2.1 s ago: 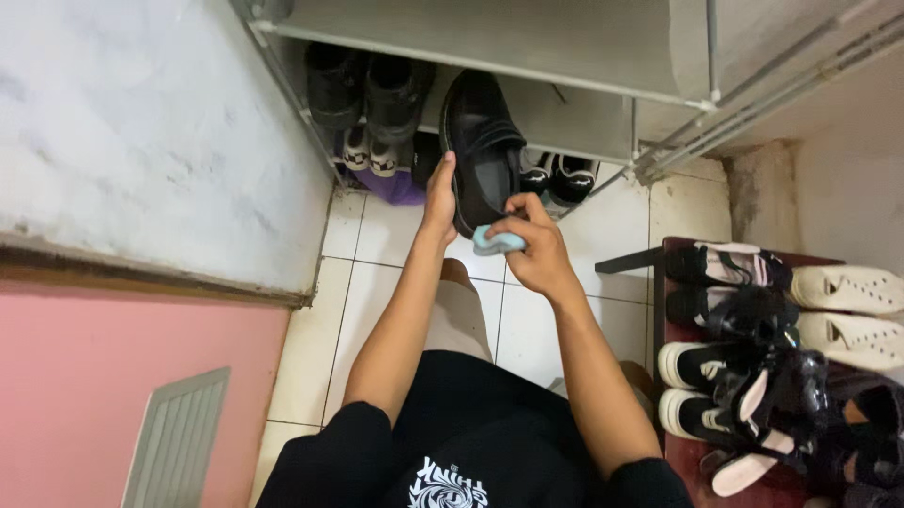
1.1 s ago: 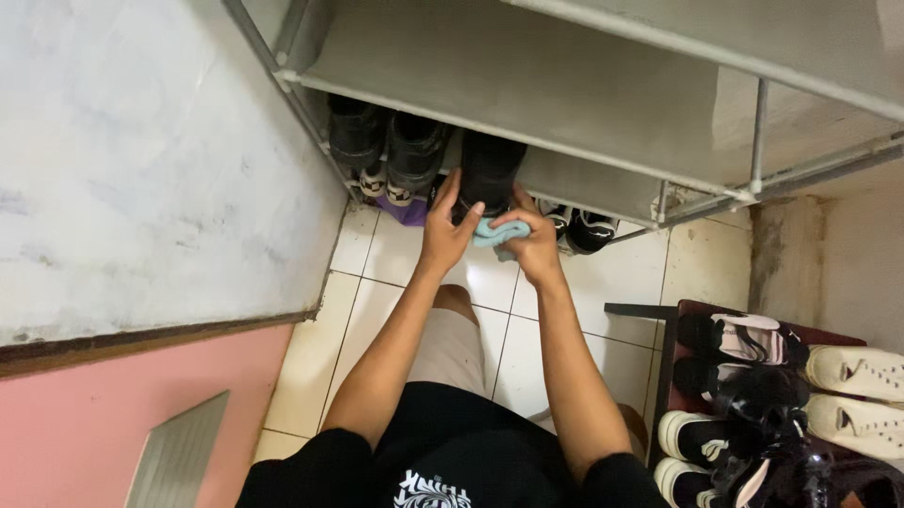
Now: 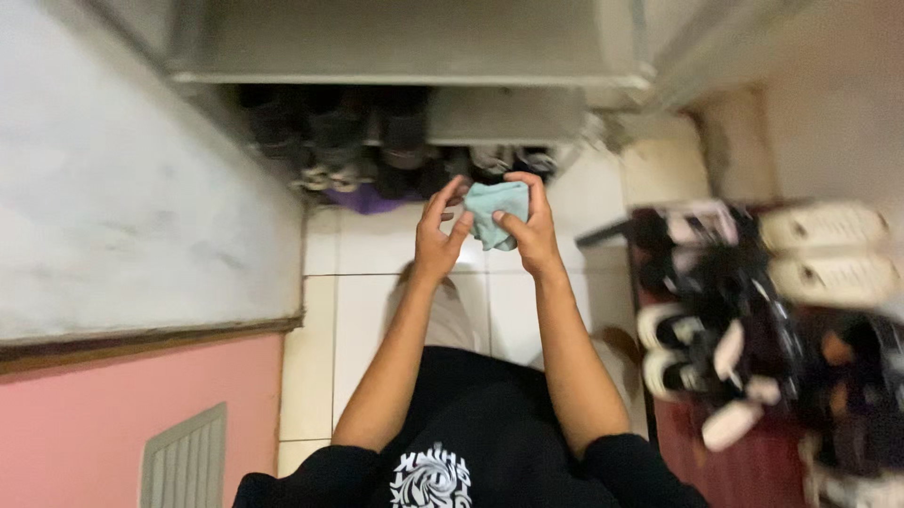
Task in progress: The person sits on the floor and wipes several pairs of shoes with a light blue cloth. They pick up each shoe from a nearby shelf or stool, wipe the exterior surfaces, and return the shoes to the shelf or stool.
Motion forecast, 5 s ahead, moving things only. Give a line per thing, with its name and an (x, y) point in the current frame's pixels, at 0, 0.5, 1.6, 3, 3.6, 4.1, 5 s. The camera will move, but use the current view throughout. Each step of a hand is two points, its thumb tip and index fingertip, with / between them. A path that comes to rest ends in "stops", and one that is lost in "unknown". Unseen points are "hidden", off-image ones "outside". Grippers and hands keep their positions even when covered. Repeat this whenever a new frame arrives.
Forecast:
light blue cloth: (496, 212) (727, 402) outside outside outside outside outside
left hand: (468, 210)/(453, 179) (707, 371)/(707, 363) outside (821, 490)/(883, 485) (848, 500)/outside (842, 500)/outside (836, 472)/(887, 453)
right hand: (501, 216)/(509, 179) (711, 419)/(753, 391) outside outside outside outside outside

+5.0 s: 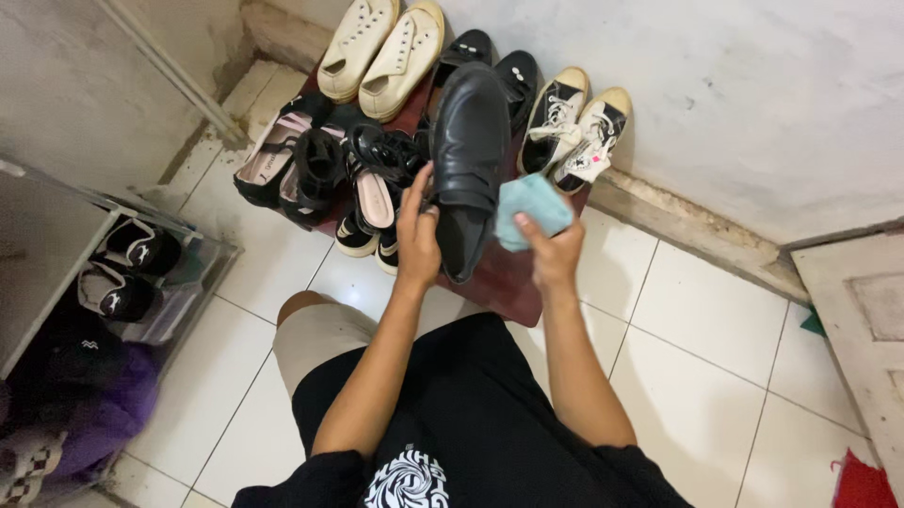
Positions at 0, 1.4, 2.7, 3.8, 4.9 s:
light blue cloth: (531, 210) (498, 162) (498, 233) (470, 228) (497, 159)
black leather penny loafer: (468, 167) (479, 190) (433, 170) (444, 192) (482, 166)
left hand: (431, 213)/(432, 167) (440, 222)/(446, 178) (401, 222)/(396, 173) (420, 217)/(415, 177) (442, 177)/(447, 142)
right hand: (523, 213)/(549, 181) (531, 186)/(511, 148) (496, 236)/(488, 198) (486, 234)/(469, 208) (516, 170)/(502, 152)

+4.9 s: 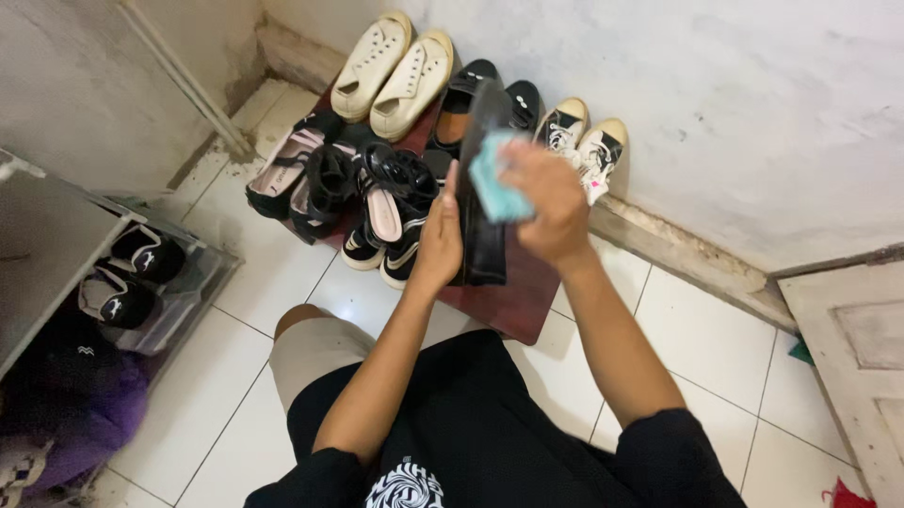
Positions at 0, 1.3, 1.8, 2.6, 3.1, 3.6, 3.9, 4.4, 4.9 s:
light blue cloth: (500, 178) (426, 171) (411, 204) (439, 222) (455, 259) (288, 291) (254, 352) (185, 399) (76, 258)
black leather penny loafer: (483, 183) (408, 165) (371, 167) (332, 188) (328, 201) (272, 267) (228, 343) (181, 373) (163, 339)
left hand: (445, 193)/(451, 160) (387, 189)/(381, 153) (376, 202)/(330, 166) (340, 214)/(338, 187) (336, 223)/(326, 197) (285, 296)/(268, 268) (222, 371)/(204, 336) (171, 401)/(192, 367) (154, 364)/(121, 336)
right hand: (518, 189)/(506, 171) (450, 190)/(427, 178) (439, 219)/(411, 208) (433, 246)/(435, 228) (443, 270)/(449, 246) (335, 291)/(288, 297) (272, 341)/(231, 342) (213, 402)/(162, 404) (115, 277)/(65, 262)

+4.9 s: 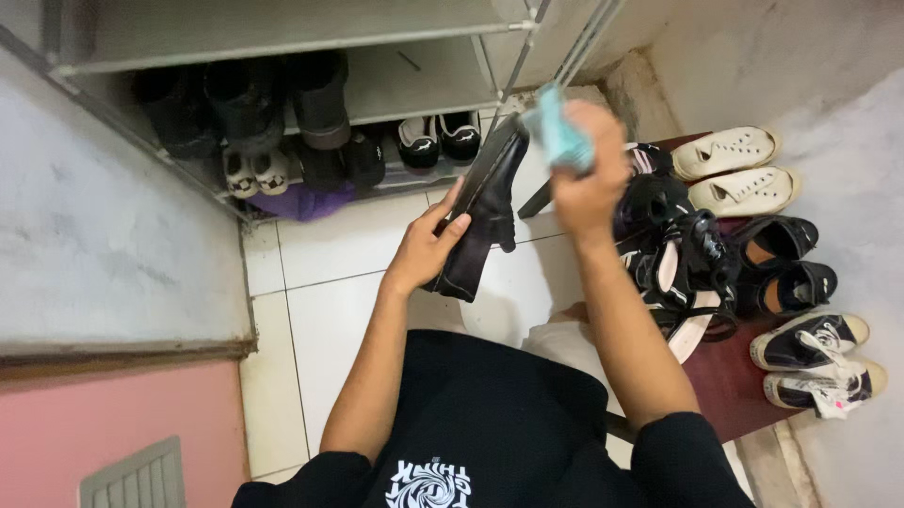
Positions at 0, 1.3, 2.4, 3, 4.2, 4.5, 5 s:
light blue cloth: (558, 130) (567, 124) (506, 202) (453, 212) (469, 116) (461, 91) (456, 80)
black leather penny loafer: (319, 99) (319, 99) (319, 99) (319, 99) (319, 99) (319, 99) (340, 96)
black leather penny loafer: (480, 209) (490, 194) (440, 186) (439, 155) (423, 106) (418, 96) (415, 97)
left hand: (465, 220)/(457, 181) (464, 192)/(475, 181) (409, 188)/(442, 200) (410, 170)/(432, 190) (402, 112)/(396, 105) (382, 122)/(361, 106) (373, 122)/(311, 86)
right hand: (553, 159)/(557, 127) (565, 154)/(561, 116) (513, 214)/(505, 181) (476, 240)/(455, 235) (448, 120)/(471, 114) (439, 96)/(462, 91) (439, 81)/(460, 79)

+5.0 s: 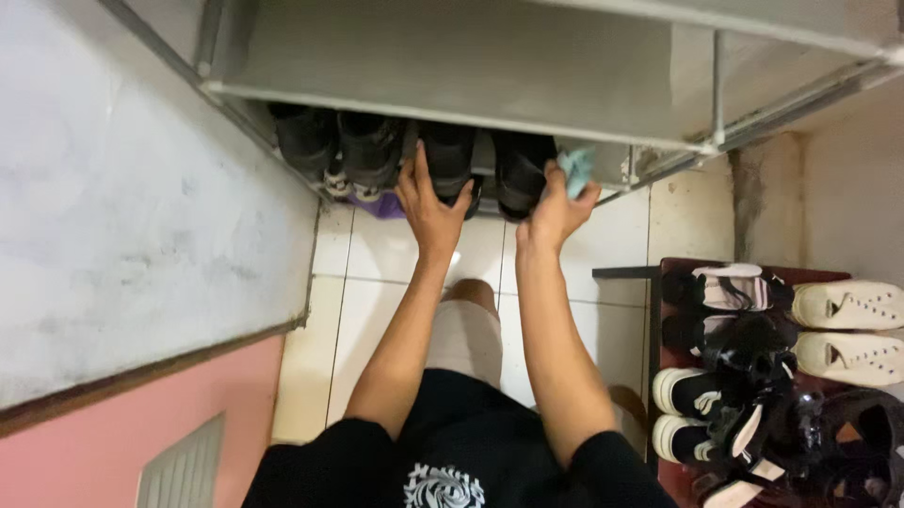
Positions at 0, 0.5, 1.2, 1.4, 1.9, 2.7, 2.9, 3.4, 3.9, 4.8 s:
light blue cloth: (573, 171) (528, 160) (554, 186) (555, 241) outside (784, 502) (790, 500) (740, 504) outside outside
black leather penny loafer: (446, 158) (436, 154) (428, 172) stops
black leather penny loafer: (523, 172) (489, 164) (494, 171) stops
small glossy black lace-up shoe: (805, 423) (805, 423) (805, 423) (805, 423) (805, 423) (805, 423) (805, 423) (749, 405) (737, 434) (742, 491)
left hand: (470, 186)/(420, 144) (458, 183)/(411, 141) (465, 213)/(428, 180) (518, 259)/(504, 228) (721, 493)/(730, 478) (736, 432)/(749, 415) (752, 448)/(764, 428) (776, 467)/(775, 413) (770, 489)/(786, 458) outside
right hand: (555, 167)/(578, 170) (504, 163)/(526, 161) (544, 179)/(560, 177) (569, 255)/(575, 242) outside/(736, 503) outside/(811, 503) outside/(811, 502) outside/(765, 488) outside outside

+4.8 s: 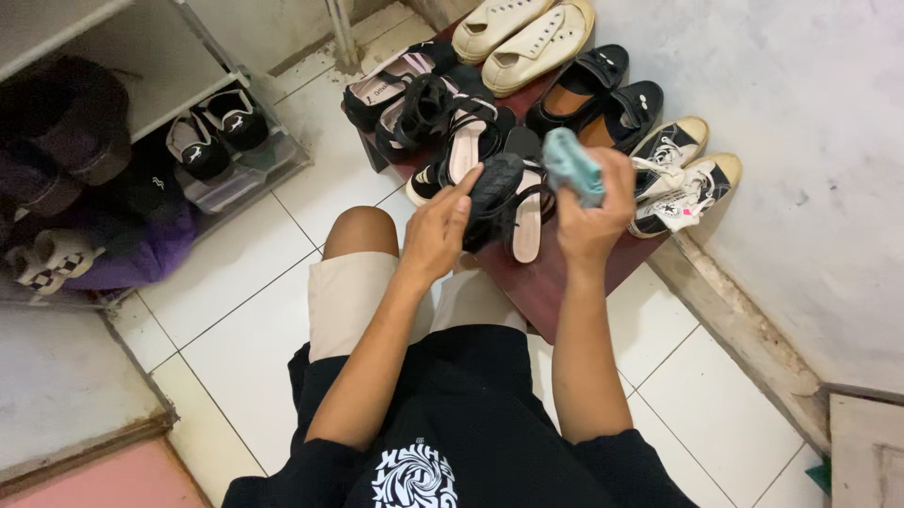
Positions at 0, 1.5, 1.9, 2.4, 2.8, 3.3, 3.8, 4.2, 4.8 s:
light blue cloth: (572, 167) (551, 179) (540, 200) (545, 156) (511, 205) (476, 165) (393, 259) (454, 150) (378, 127)
small glossy black lace-up shoe: (490, 198) (509, 182) (470, 179) (486, 189) (440, 193) (424, 194) (390, 171) (402, 172) (364, 144)
left hand: (464, 195)/(475, 163) (486, 188)/(489, 152) (449, 173)/(464, 159) (457, 185)/(479, 172) (429, 184)/(444, 172) (401, 199)/(411, 177) (340, 183)/(377, 173) (344, 176)/(380, 170) (297, 127)/(330, 119)
right hand: (550, 186)/(562, 160) (553, 186)/(561, 169) (531, 218)/(541, 186) (538, 167)/(562, 149) (493, 220)/(515, 186) (462, 180)/(473, 153) (401, 268)/(384, 245) (441, 158)/(450, 137) (374, 140)/(371, 112)

